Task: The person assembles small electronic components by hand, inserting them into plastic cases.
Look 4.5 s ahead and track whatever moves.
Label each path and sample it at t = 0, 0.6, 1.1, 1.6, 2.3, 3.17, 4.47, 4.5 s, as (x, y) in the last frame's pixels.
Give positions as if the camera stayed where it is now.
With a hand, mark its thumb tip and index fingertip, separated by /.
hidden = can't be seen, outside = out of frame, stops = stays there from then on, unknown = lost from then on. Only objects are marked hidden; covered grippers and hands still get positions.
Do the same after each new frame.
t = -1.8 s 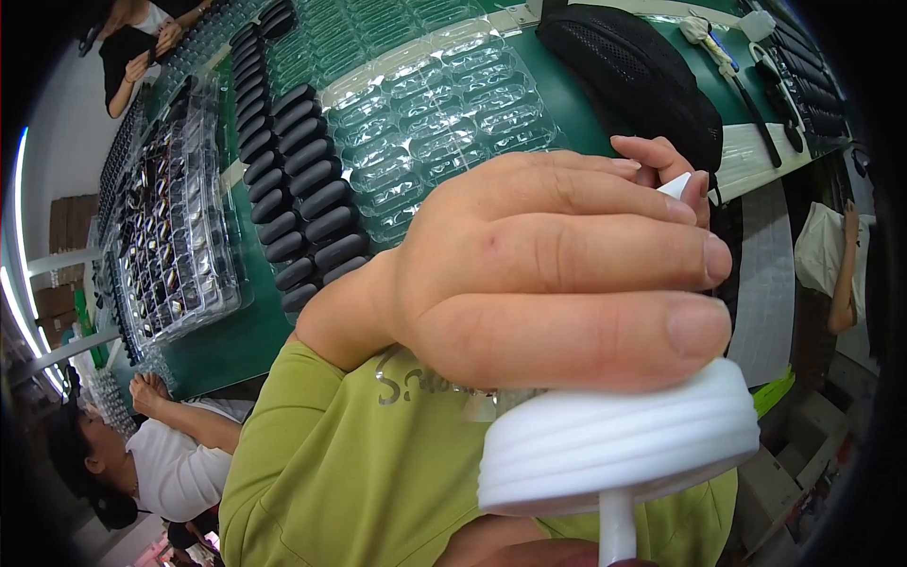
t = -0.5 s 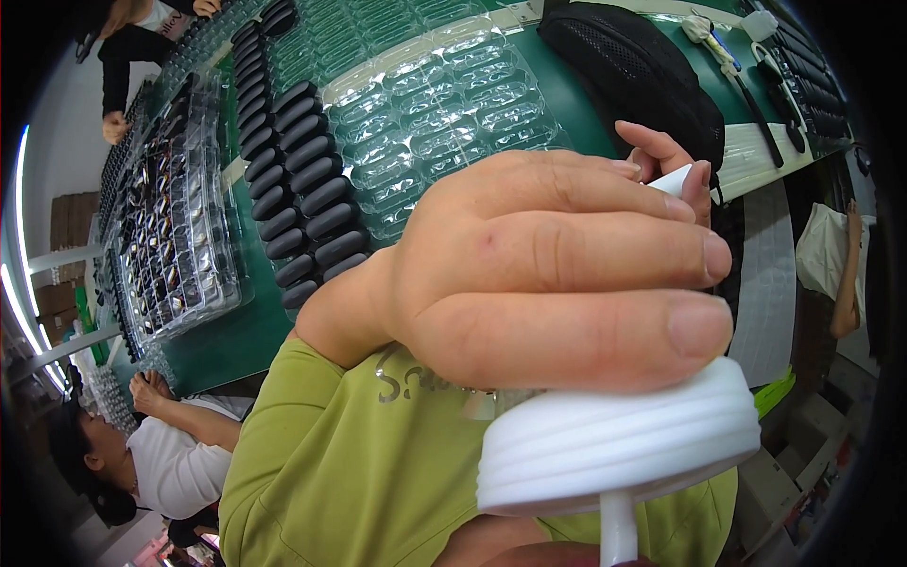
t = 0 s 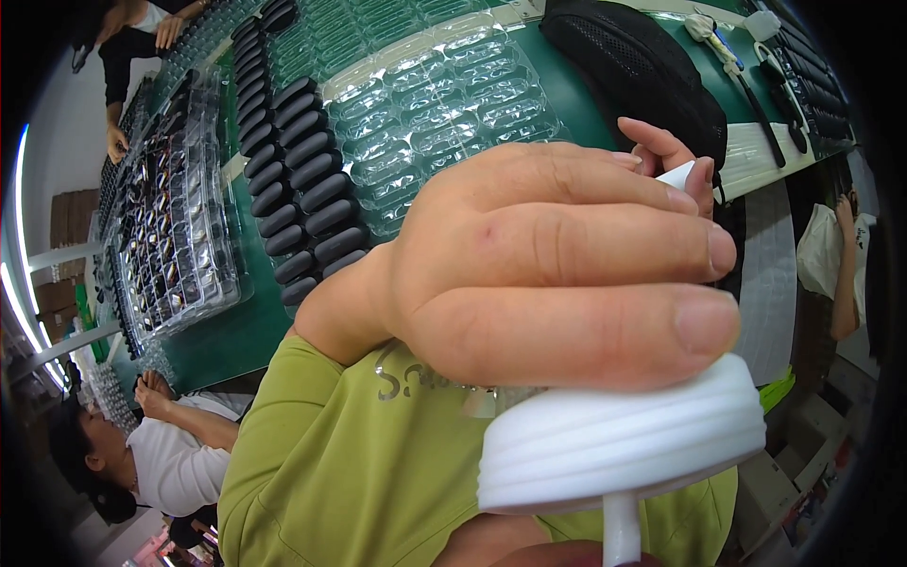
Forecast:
clear water bottle with white lid: (616, 422) (625, 421) (593, 238) (578, 236) (567, 227) outside outside outside
white straw cap: (678, 178) (680, 179) (785, 237) (661, 160) (638, 160) hidden outside outside
left hand: (620, 451)/(745, 303) (635, 436)/(752, 290) (573, 330)/(599, 131) (564, 323)/(568, 145) (556, 303)/(559, 134) outside (341, 45)/(313, 25) (308, 75)/(288, 61)

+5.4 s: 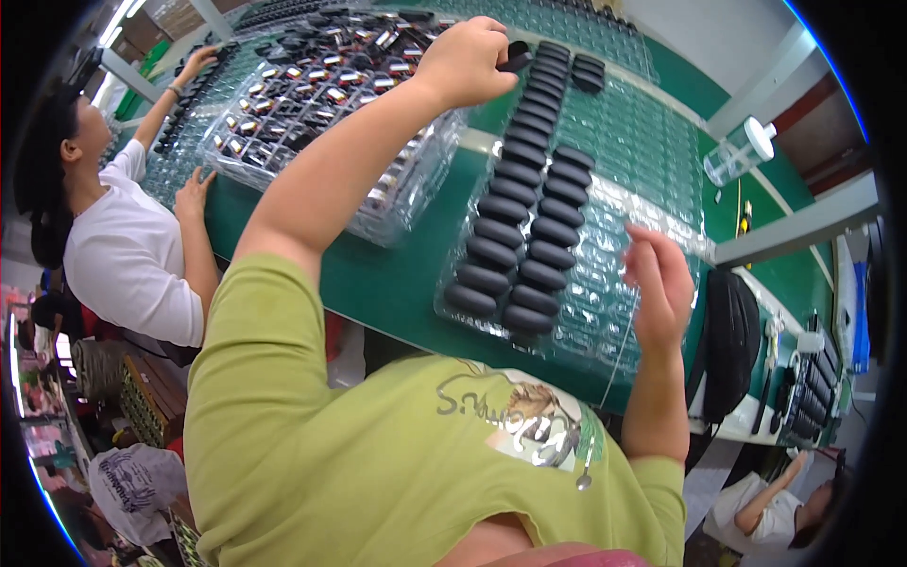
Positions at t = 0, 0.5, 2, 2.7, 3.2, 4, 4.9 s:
black earbud charging case: (513, 57) (542, 221) (535, 220) (554, 302) (555, 275) (556, 288) (558, 295)
black battery and circuit insert: hidden hidden (603, 205) (590, 264) (614, 265) (572, 291) (568, 297)
left hand: (508, 76)/(493, 61) (535, 269)/(536, 221) (525, 256)/(545, 191) (536, 319)/(584, 273) (537, 303)/(573, 244) (543, 321)/(564, 258) (542, 328)/(563, 268)
right hand: (642, 249)/(630, 227) (558, 188)/(546, 174) (622, 196)/(616, 198) (613, 249)/(585, 262) (599, 298)/(631, 234) (564, 320)/(586, 258) (560, 333)/(579, 272)

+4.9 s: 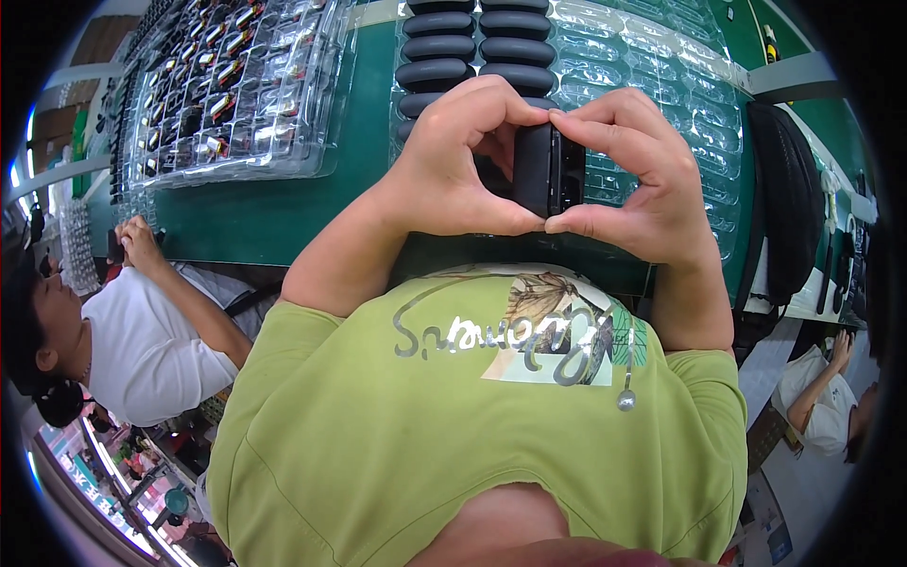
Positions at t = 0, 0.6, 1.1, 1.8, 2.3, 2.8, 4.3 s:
black earbud charging case: (543, 169) (551, 166) (549, 155) (532, 90) (551, 116) (632, 103) (630, 5)
black battery and circuit insert: (558, 169) (561, 166) (558, 153) (509, 87) (545, 92) hidden outside
left hand: (535, 217)/(540, 128) (540, 217)/(550, 116) (548, 210)/(543, 110) (528, 97)/(502, 50) (552, 129)/(515, 48) (620, 99)/(589, 52) (627, 61)/outside
right hand: (560, 221)/(561, 130) (564, 218)/(565, 121) (557, 204)/(546, 110) (545, 146)/(574, 74) (588, 99)/(562, 99) (635, 56)/(635, 62) (770, 19)/outside

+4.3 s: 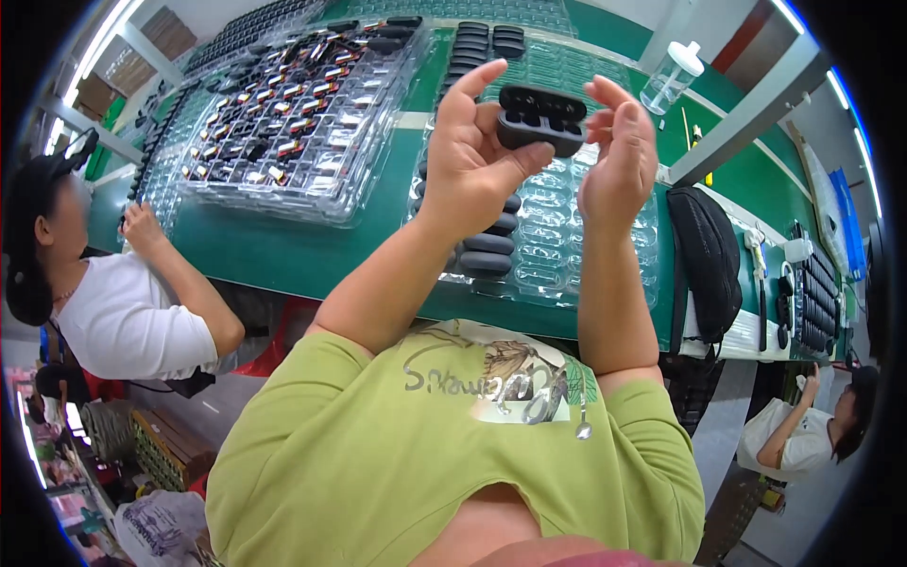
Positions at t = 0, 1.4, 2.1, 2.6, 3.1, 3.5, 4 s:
black earbud charging case: (540, 120) (502, 106) stops
left hand: (551, 153)/(497, 69) (469, 191)/(462, 157) (380, 47)/(382, 38) (412, 37)/(409, 37) (452, 134)/(445, 129) (462, 178)/(445, 128) (455, 173)/(438, 138)
right hand: (624, 109)/(580, 97) (513, 106)/(513, 101) (517, 136)/(517, 124) (512, 132)/(510, 118) (447, 153)/(441, 130) (467, 144)/(456, 145) (293, 163)/(306, 152)

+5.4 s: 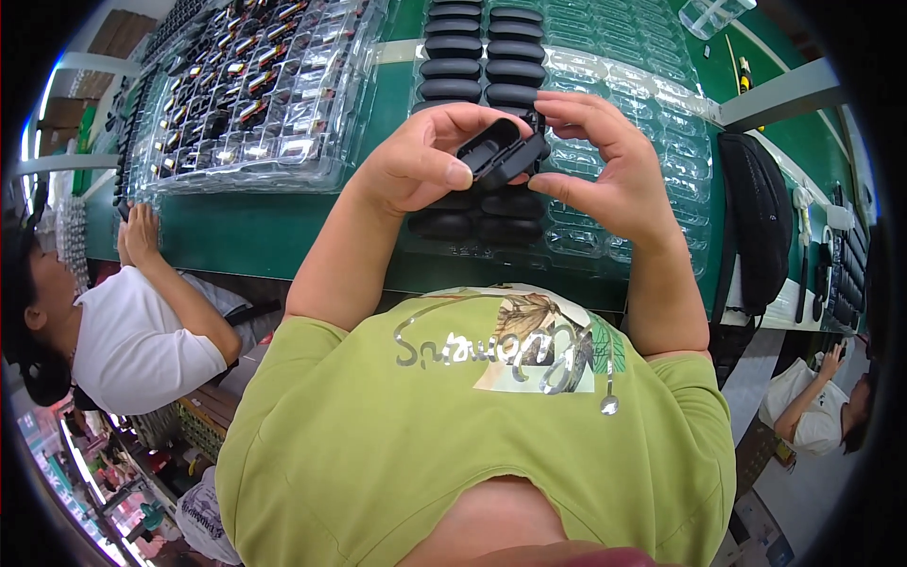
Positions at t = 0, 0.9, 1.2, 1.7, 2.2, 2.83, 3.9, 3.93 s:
black earbud charging case: (500, 153) (514, 163) (516, 162) (518, 202) (509, 172) (516, 167) stops
black battery and circuit insert: (537, 133) (531, 160) (534, 160) (540, 140) (539, 131) (535, 164) stops
left hand: (462, 177)/(523, 126) (518, 210)/(516, 124) (519, 208)/(516, 122) (497, 248)/(530, 155) (464, 197)/(520, 134) (523, 220)/(518, 126) stops
right hand: (538, 178)/(540, 108) (539, 195)/(540, 120) (536, 200)/(540, 125) (548, 129)/(543, 148) (542, 177)/(545, 97) (537, 207)/(537, 123) (544, 207)/(543, 127) (545, 209)/(541, 131)

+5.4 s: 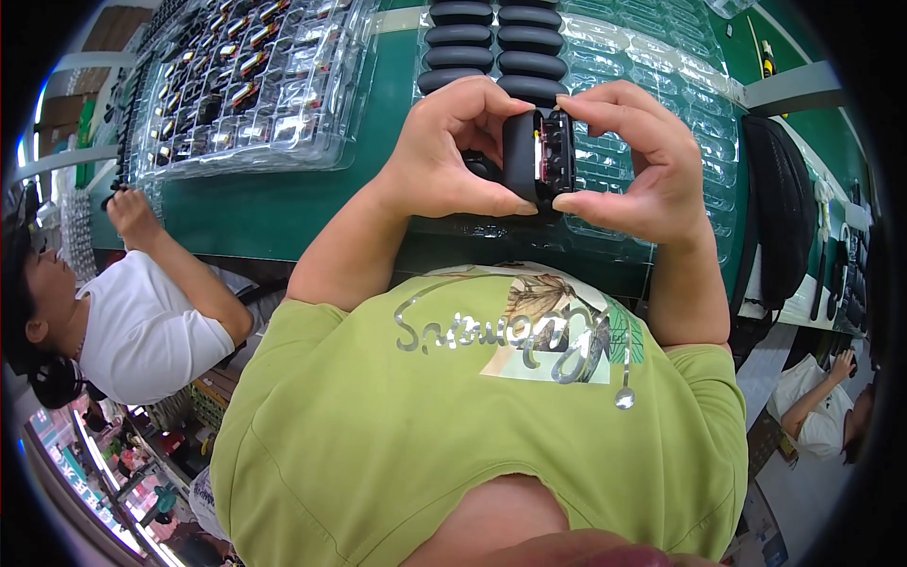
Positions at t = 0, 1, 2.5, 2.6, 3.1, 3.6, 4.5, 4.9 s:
black battery and circuit insert: (556, 153) (557, 157) (551, 158) (552, 155) (552, 160) stops
right hand: (563, 194)/(565, 109) (569, 197)/(568, 111) (558, 194)/(558, 115) (558, 190)/(559, 112) (557, 200)/(559, 117) (550, 218)/(545, 131) (554, 204)/(552, 118) (553, 211)/(545, 124)

